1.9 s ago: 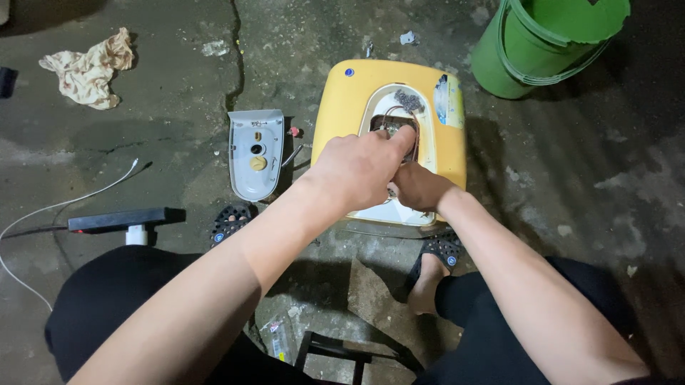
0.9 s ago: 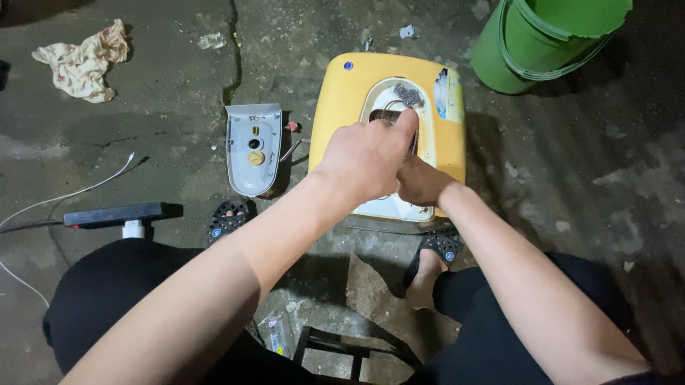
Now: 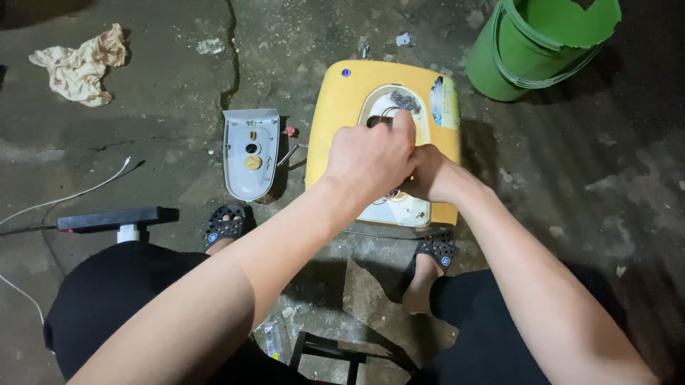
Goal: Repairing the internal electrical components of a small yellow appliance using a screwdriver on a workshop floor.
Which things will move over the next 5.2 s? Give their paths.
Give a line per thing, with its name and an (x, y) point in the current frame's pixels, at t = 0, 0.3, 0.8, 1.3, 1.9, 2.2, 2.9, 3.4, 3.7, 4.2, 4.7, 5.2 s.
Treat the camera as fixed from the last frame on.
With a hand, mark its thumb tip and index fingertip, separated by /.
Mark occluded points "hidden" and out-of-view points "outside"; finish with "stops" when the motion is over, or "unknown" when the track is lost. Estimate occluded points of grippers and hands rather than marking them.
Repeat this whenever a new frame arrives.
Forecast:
orange and black screwdriver: (412, 150) (399, 146) (399, 147) (400, 148) (406, 143) (395, 142) (405, 152) (411, 147) (400, 144) (381, 143) (380, 155) (402, 152)
dark brown wired electrical assembly: (382, 123) (403, 141) (404, 141) (404, 144) (380, 118) (402, 138) (383, 119) (381, 117) (407, 135) (397, 144) (403, 145) (395, 131)
left hand: (409, 156)/(394, 134) (392, 162)/(385, 125) (389, 162)/(393, 126) (390, 163)/(393, 128) (395, 158)/(393, 127) (405, 149)/(376, 127) (396, 167)/(404, 135) (407, 160)/(403, 128) (408, 154)/(380, 124) (386, 154)/(378, 114) (361, 159)/(389, 135) (389, 158)/(390, 130)
right hand: (405, 179)/(400, 180) (393, 181)/(396, 180) (384, 178)/(390, 182) (388, 176)/(390, 184) (389, 181)/(386, 183) (377, 182)/(379, 174) (385, 180)/(386, 173) (388, 181)/(385, 177) (379, 179)/(384, 176) (378, 180)/(380, 177) (380, 201)/(381, 176) (381, 188)/(392, 168)

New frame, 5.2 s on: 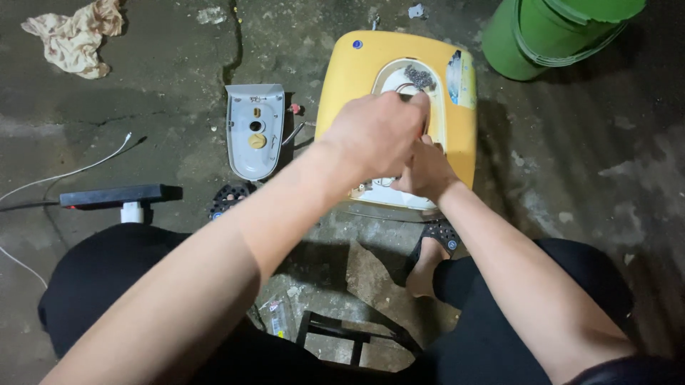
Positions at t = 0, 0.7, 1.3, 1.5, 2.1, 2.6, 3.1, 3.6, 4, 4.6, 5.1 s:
orange and black screwdriver: (418, 137) (452, 132) (421, 124) (422, 122) (422, 126) (423, 132) hidden hidden hidden (431, 140) (389, 93)
dark brown wired electrical assembly: (407, 116) (397, 97) (397, 167) (401, 169) (393, 109) (392, 113) (396, 110) (393, 108) (391, 110) (394, 106) (401, 143)
left hand: (405, 143)/(407, 113) (432, 129)/(426, 118) (428, 137)/(391, 114) (428, 143)/(388, 110) (396, 162)/(430, 144) (400, 158)/(432, 139) (415, 148)/(428, 124) (416, 150)/(412, 120) (428, 149)/(414, 129) (418, 162)/(422, 119) (388, 110)/(398, 51)
right hand: (391, 175)/(403, 155) (392, 186)/(400, 156) (397, 165)/(400, 166) (391, 163)/(403, 162) (405, 176)/(411, 168) (412, 213)/(414, 199) (410, 178)/(407, 158) (411, 178)/(405, 155) (401, 178)/(398, 154) (395, 171)/(403, 156) (401, 175)/(405, 147)

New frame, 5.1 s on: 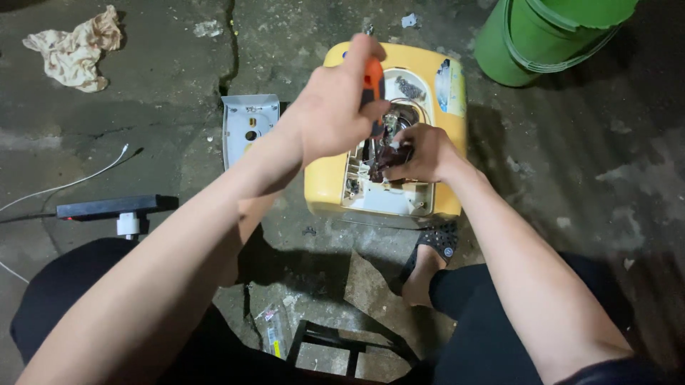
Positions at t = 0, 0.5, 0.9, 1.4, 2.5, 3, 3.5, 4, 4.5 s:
orange and black screwdriver: (374, 98) (353, 85) (346, 81) (362, 88) (416, 135) (401, 130) (403, 133) hidden hidden
dark brown wired electrical assembly: (393, 148) (385, 149) (382, 144) (389, 145) (401, 169) (398, 161) (397, 163) (398, 170) (394, 106)
left hand: (374, 115)/(380, 58) (351, 103)/(342, 54) (341, 104)/(338, 47) (356, 105)/(357, 48) (402, 152)/(410, 121) (411, 144)/(393, 108) (402, 146)/(406, 107) (399, 152)/(423, 140) (395, 162)/(422, 137)
right hand: (393, 179)/(397, 151) (383, 196)/(379, 153) (385, 189)/(382, 175) (389, 187)/(385, 183) (390, 178)/(393, 178) (386, 182)/(398, 167) (386, 187)/(391, 166) (388, 186)/(395, 167) (384, 186)/(389, 166)

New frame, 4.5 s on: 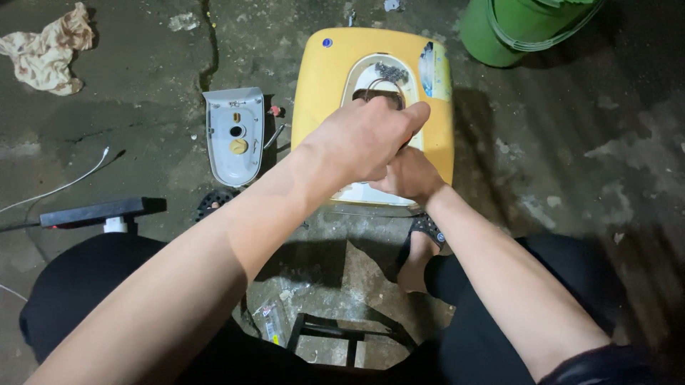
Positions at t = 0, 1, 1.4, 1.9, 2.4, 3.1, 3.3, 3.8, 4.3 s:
orange and black screwdriver: hidden (398, 132) (388, 134) (325, 43) (345, 115) (367, 109) (365, 109) (348, 115) (326, 145)
dark brown wired electrical assembly: (379, 101) (369, 101) (371, 100) (373, 137) (371, 146) (376, 148) (375, 147) (370, 146) (369, 147)
left hand: (378, 156)/(404, 129) (395, 141)/(381, 111) (390, 143)/(382, 113) (334, 29)/outside (352, 125)/(344, 116) (363, 121)/(355, 115) (363, 120)/(355, 113) (364, 103)/(349, 94) (346, 120)/(343, 121)
right hand: (373, 180)/(377, 160) (369, 179)/(380, 157) (377, 167)/(370, 168) (362, 165)/(371, 160) (379, 136)/(378, 125) (386, 126)/(381, 118) (385, 125)/(376, 121) (383, 128)/(386, 126) (358, 180)/(374, 149)

